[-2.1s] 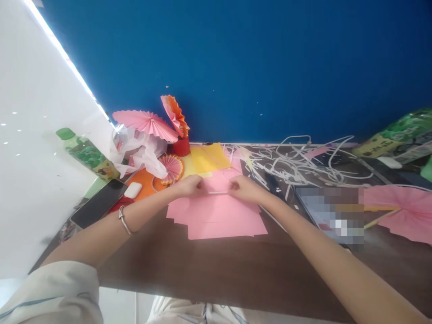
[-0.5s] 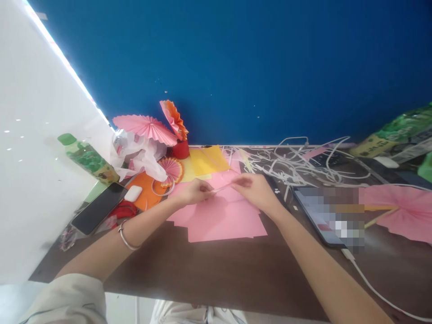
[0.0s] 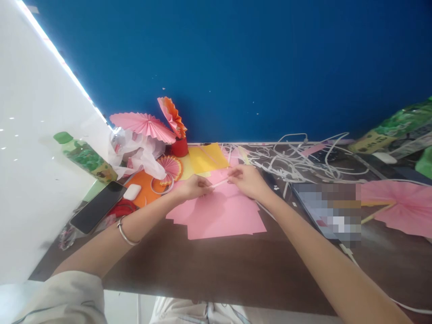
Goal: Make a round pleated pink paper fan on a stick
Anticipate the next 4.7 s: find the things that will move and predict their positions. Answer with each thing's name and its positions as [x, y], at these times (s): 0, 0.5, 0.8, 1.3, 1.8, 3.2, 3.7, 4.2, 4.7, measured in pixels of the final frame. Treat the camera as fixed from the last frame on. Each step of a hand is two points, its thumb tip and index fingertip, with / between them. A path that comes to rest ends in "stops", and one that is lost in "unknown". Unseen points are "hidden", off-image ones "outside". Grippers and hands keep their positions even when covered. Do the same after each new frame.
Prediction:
thin pink paper stick: [220, 183] [218, 183] [215, 183] [220, 187] [220, 185] [211, 181] [212, 179] [212, 180] [214, 184]
white tape backing strip: [220, 183] [218, 183] [215, 183] [220, 187] [220, 185] [211, 181] [212, 179] [212, 180] [215, 183]
left hand: [214, 189]/[214, 191] [214, 190]/[210, 192] [212, 188]/[209, 192] [214, 193]/[210, 198] [206, 191]/[203, 195] [201, 184]/[201, 189] [200, 183]/[199, 188] [201, 185]/[200, 189] [204, 188]/[206, 194]
right hand: [230, 179]/[227, 176] [226, 178]/[225, 175] [226, 170]/[228, 170] [229, 177]/[229, 181] [237, 177]/[235, 180] [222, 204]/[219, 203] unknown

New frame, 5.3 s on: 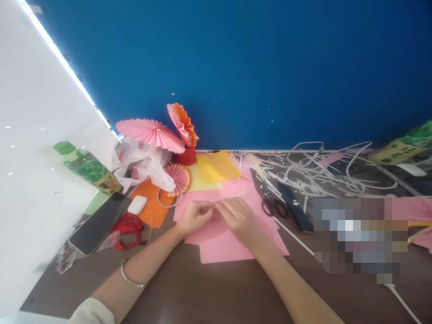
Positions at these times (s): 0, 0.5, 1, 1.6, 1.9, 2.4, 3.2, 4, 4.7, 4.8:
thin pink paper stick: [227, 200] [226, 198] [226, 199] [226, 199] [224, 199] [222, 198] [219, 189] [224, 201] [222, 202] [222, 203]
white tape backing strip: [228, 199] [228, 197] [227, 198] [227, 198] [237, 196] [232, 197] [287, 183] hidden hidden hidden
left hand: [216, 209]/[222, 213] [215, 208]/[223, 209] [215, 207]/[222, 208] [214, 205]/[220, 208] [213, 202]/[216, 205] [211, 199]/[215, 203] [204, 193]/[207, 194] [214, 204]/[218, 206] stops
right hand: [221, 209]/[215, 207] [221, 210]/[214, 206] [222, 205]/[217, 204] [220, 205]/[216, 204] [238, 194]/[235, 195] [226, 201]/[223, 201] [308, 180]/[308, 179] [224, 204]/[216, 204] [220, 206]/[218, 207] [220, 206]/[218, 208]

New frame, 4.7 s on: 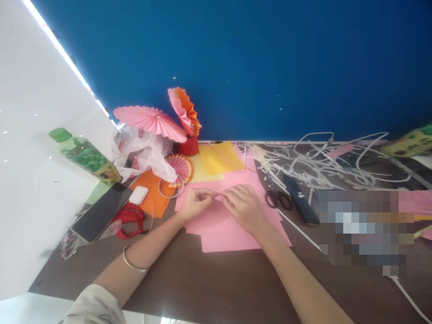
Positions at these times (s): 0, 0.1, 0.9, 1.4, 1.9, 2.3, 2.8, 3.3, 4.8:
thin pink paper stick: [225, 193] [225, 194] [233, 216] [231, 222] [228, 222] [225, 220] [226, 221] [225, 220] [221, 212]
right hand: [223, 197]/[221, 198] [223, 197]/[221, 199] [224, 207]/[220, 203] [220, 209]/[217, 209] [218, 207]/[215, 204] [216, 204]/[212, 201] [217, 203]/[213, 201] [216, 203]/[211, 199] [218, 209]/[215, 209]

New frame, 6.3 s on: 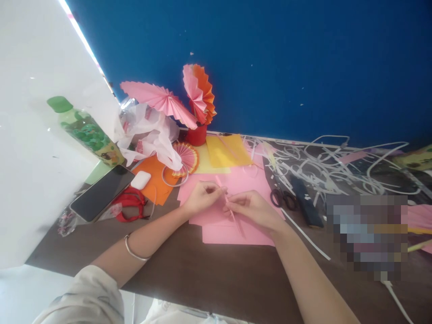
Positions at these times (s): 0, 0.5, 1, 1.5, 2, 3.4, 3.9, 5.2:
thin pink paper stick: [227, 201] [228, 202] [233, 196] [232, 195] [232, 192] [243, 182] [250, 181] [251, 189]
left hand: [229, 189]/[224, 199] [229, 191]/[223, 200] [230, 195]/[229, 184] [231, 194]/[230, 198] [231, 196]/[230, 199] [234, 205]/[231, 198] [234, 204]/[225, 193] [235, 203]/[226, 197]
right hand: [226, 206]/[221, 205] [227, 207]/[224, 209] [235, 192]/[229, 189] [234, 192]/[228, 188] [232, 192]/[229, 190] [233, 191]/[235, 193] [231, 193]/[235, 195] [269, 176]/[264, 177]

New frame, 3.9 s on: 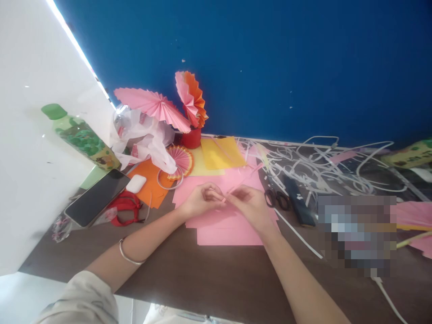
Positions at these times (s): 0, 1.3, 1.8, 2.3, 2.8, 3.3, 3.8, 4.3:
thin pink paper stick: [242, 182] [242, 190] [244, 190] [239, 183] [239, 187] [234, 189] [230, 191] [232, 192]
left hand: [227, 205]/[219, 195] [227, 204]/[219, 199] [226, 200]/[218, 196] [215, 183]/[215, 181] [222, 192]/[221, 192] [225, 195]/[220, 201] stops
right hand: [224, 194]/[228, 197] [259, 177]/[256, 178] [269, 176]/[268, 183] [262, 176]/[258, 178] [247, 181]/[248, 183] [230, 188]/[232, 190] [226, 191]/[228, 192] [241, 183]/[241, 186]

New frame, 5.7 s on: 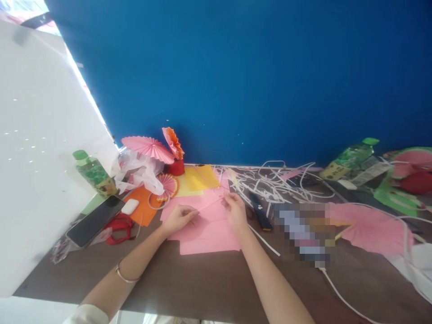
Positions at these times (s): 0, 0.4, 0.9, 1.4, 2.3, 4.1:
thin pink paper stick: [210, 204] [200, 191] [180, 193] [164, 190] [161, 193] hidden
small round pink pleated fan with orange and yellow rim: [167, 186] [167, 186] [167, 186] [167, 186] [167, 186] [245, 227]
left hand: [199, 211]/[199, 218] [189, 203]/[191, 209] [185, 203]/[184, 211] [172, 199]/[173, 200] [162, 196]/[162, 190] unknown
right hand: [224, 194]/[226, 199] [227, 191]/[224, 189] [209, 179]/[208, 178] [217, 197]/[212, 195] [177, 180]/[179, 184] [268, 221]/[269, 219]

